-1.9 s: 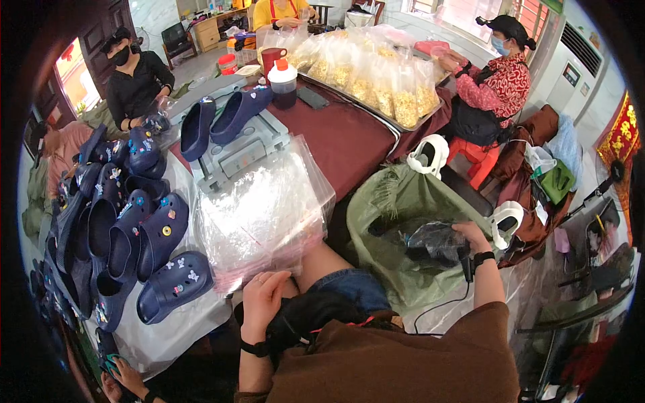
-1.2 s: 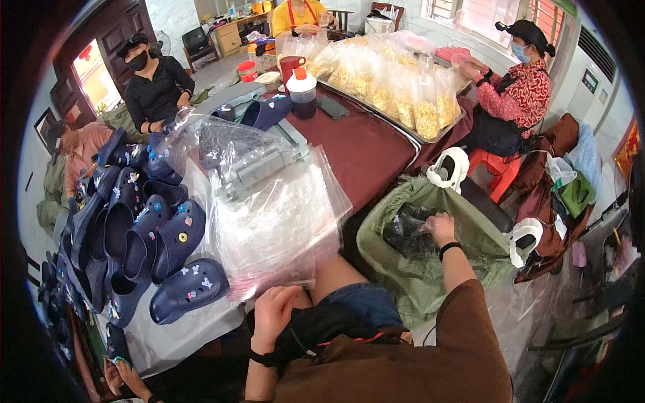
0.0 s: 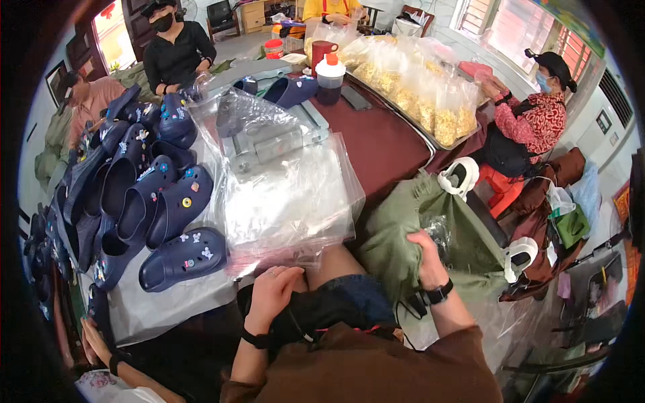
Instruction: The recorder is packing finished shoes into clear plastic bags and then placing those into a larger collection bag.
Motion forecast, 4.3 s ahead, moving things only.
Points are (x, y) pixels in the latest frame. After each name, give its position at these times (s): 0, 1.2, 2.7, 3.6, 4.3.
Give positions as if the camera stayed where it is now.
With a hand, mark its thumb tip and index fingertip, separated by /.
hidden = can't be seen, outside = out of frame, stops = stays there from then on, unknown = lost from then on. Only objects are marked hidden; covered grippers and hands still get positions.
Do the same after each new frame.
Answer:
large green woven sack: (423, 242) (443, 248) stops
navy clog with lettering charm: (289, 93) (289, 93) (289, 93) (289, 93) (269, 115)
clear plastic bag: (277, 181) (277, 181) (282, 203) stops
left hand: (294, 277)/(300, 270) (255, 274)/(257, 266) (241, 210)/(247, 205) (303, 262)/(290, 230) (311, 266)/(301, 233)
right hand: (408, 236)/(398, 225) (386, 246)/(396, 225) (334, 213)/(332, 198) (288, 187)/(287, 168) (269, 157)/(284, 144)

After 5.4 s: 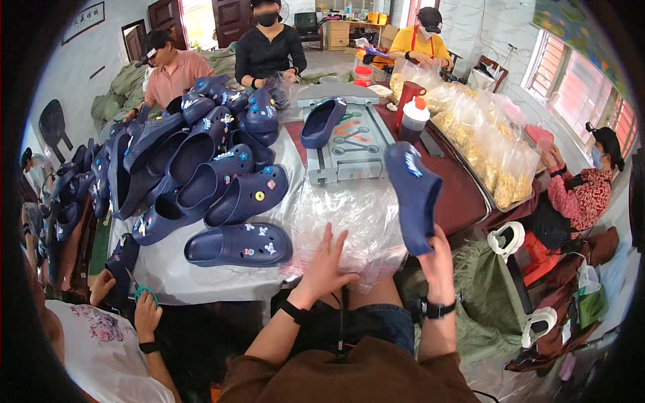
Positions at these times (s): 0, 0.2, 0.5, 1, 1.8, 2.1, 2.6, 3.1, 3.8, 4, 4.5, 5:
navy clog with lettering charm: (414, 196) (433, 218) (426, 230) (429, 230) (381, 247) (390, 242) (394, 243) (378, 246) (381, 271) (377, 286) (356, 261) (324, 231)
clear plastic bag: (345, 232) (349, 232) (347, 232) (343, 234) (343, 232) (343, 230) (347, 234) (326, 235) (353, 211) (348, 210) (337, 210) (332, 208)
left hand: (353, 275)/(345, 234) (344, 263)/(333, 226) (345, 249)/(352, 240) (347, 254)/(351, 250) (346, 275)/(352, 257) (321, 249)/(329, 233) (335, 230)/(339, 230) (315, 251)/(316, 244) (331, 242)/(334, 232) (343, 251)/(348, 236) (348, 259)/(360, 239) (355, 273)/(365, 252)
right hand: (427, 239)/(422, 223) (443, 265)/(443, 247) (445, 275)/(444, 256) (443, 282)/(444, 259) (408, 281)/(400, 262) (416, 276)/(409, 258) (418, 278)/(413, 262) (416, 286)/(408, 260) (419, 301)/(413, 278) (411, 306)/(403, 287) (387, 298)/(382, 275) (346, 280)/(361, 255)

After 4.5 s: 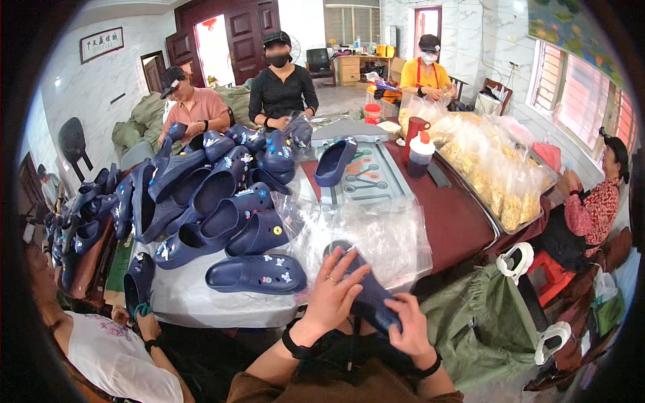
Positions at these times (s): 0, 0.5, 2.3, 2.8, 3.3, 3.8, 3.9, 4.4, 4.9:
navy clog with lettering charm: (365, 287) (336, 261) (311, 230) (310, 227) (311, 234) (317, 239) (321, 239) (320, 240) (316, 238)
navy clog with charms: (336, 161) (336, 161) (336, 161) (336, 163) (371, 192) (402, 345) (401, 336) (414, 294) (394, 300)
left hand: (357, 286)/(368, 268) (365, 299)/(373, 280) (344, 302)/(343, 273) (351, 307)/(351, 278) (355, 296)/(348, 271) (346, 269)/(339, 268) (344, 269)/(340, 267) (342, 268)/(342, 262) (341, 269)/(349, 250)
right hand: (395, 323)/(390, 301) (357, 306)/(371, 283) (326, 211)/(324, 186) (331, 189)/(331, 184) (428, 227)/(424, 198) (478, 356)/(475, 343) (473, 353)/(472, 340) (471, 328)/(471, 316) (422, 360)/(431, 345)

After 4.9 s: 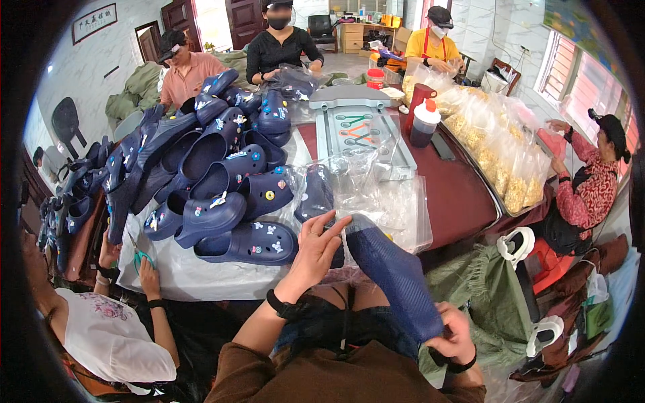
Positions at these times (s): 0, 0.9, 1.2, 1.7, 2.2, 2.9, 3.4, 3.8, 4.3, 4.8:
navy clog with lettering charm: (317, 207) (317, 207) (317, 207) (306, 207) (320, 210) (311, 216) (311, 219) (308, 222) (308, 232) (308, 234)
navy clog with charms: (393, 277) (343, 237) (340, 238) (339, 222) (349, 223) (344, 219) (347, 220) (343, 224) (346, 237) (345, 238)
clear plastic bag: (343, 207) (342, 209) (341, 210) (340, 212) (347, 216) (339, 219) (339, 221) (336, 224) (337, 233) (338, 234)
left hand: (336, 239)/(345, 219) (357, 303)/(338, 254) (351, 298)/(334, 254) (347, 283)/(321, 243) (351, 290)/(347, 251) (292, 266)/(294, 253) (309, 286)/(317, 277) (307, 289)/(292, 259) (305, 296)/(309, 268) (319, 298)/(295, 261)
right hand: (419, 344)/(429, 329) (356, 293)/(355, 279) (380, 241)/(387, 229) (381, 251)/(380, 250) (387, 272)/(392, 256) (339, 296)/(331, 285) (342, 274)/(333, 246) (347, 290)/(348, 249) (344, 306)/(349, 270) (352, 298)/(362, 261)

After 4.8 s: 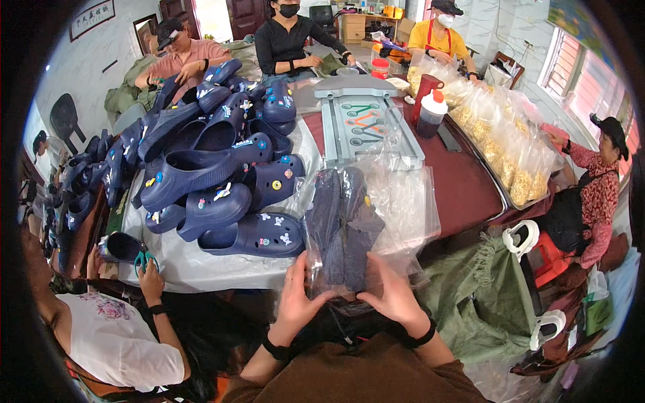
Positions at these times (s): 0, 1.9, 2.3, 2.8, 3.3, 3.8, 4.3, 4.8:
navy clog with lettering charm: (326, 224) (330, 213) (333, 220) (346, 227) (345, 231) (345, 238) (351, 248) (537, 245)
navy clog with charms: (356, 228) (361, 218) (367, 224) (376, 229) (376, 232) (378, 235) (377, 238) (549, 230)
clear plastic bag: (348, 224) (356, 215) (354, 220) (362, 226) (361, 228) (362, 234) (366, 241) (533, 235)
left hand: (328, 290)/(304, 252) (344, 279)/(308, 250) (337, 285)/(304, 253) (360, 317)/(338, 262) (362, 325)/(343, 262) (373, 341)/(367, 273) (371, 353)/(389, 305) (333, 322)/(338, 297)
right hand: (362, 289)/(373, 251) (407, 259)/(410, 234) (377, 274)/(386, 246) (346, 311)/(393, 248) (362, 303)/(388, 250) (369, 293)/(394, 256) (368, 300)/(396, 260) (556, 273)/(556, 257)

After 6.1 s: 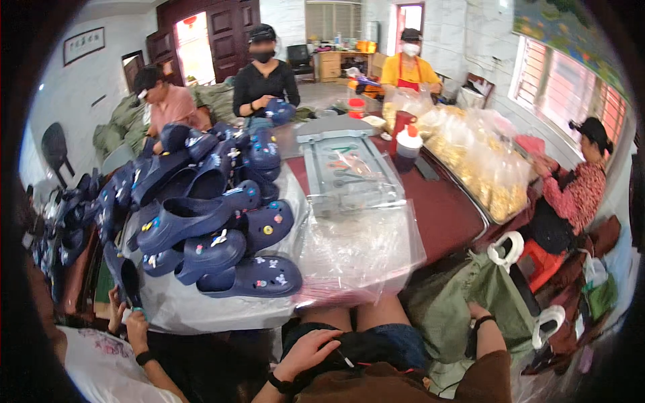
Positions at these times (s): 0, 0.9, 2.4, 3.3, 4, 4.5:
clear plastic bag: (358, 237) (358, 237) (353, 255) stops
left hand: (335, 345)/(337, 333) (327, 328)/(320, 306) (346, 293)/(354, 278) (335, 282)/(329, 281) (341, 286)/(339, 284) (346, 293)/(346, 287)
right hand: (456, 308)/(460, 307) (403, 248)/(409, 230) (380, 286)/(382, 283) (401, 273)/(403, 270) (375, 278)/(384, 256) (355, 273)/(357, 270)

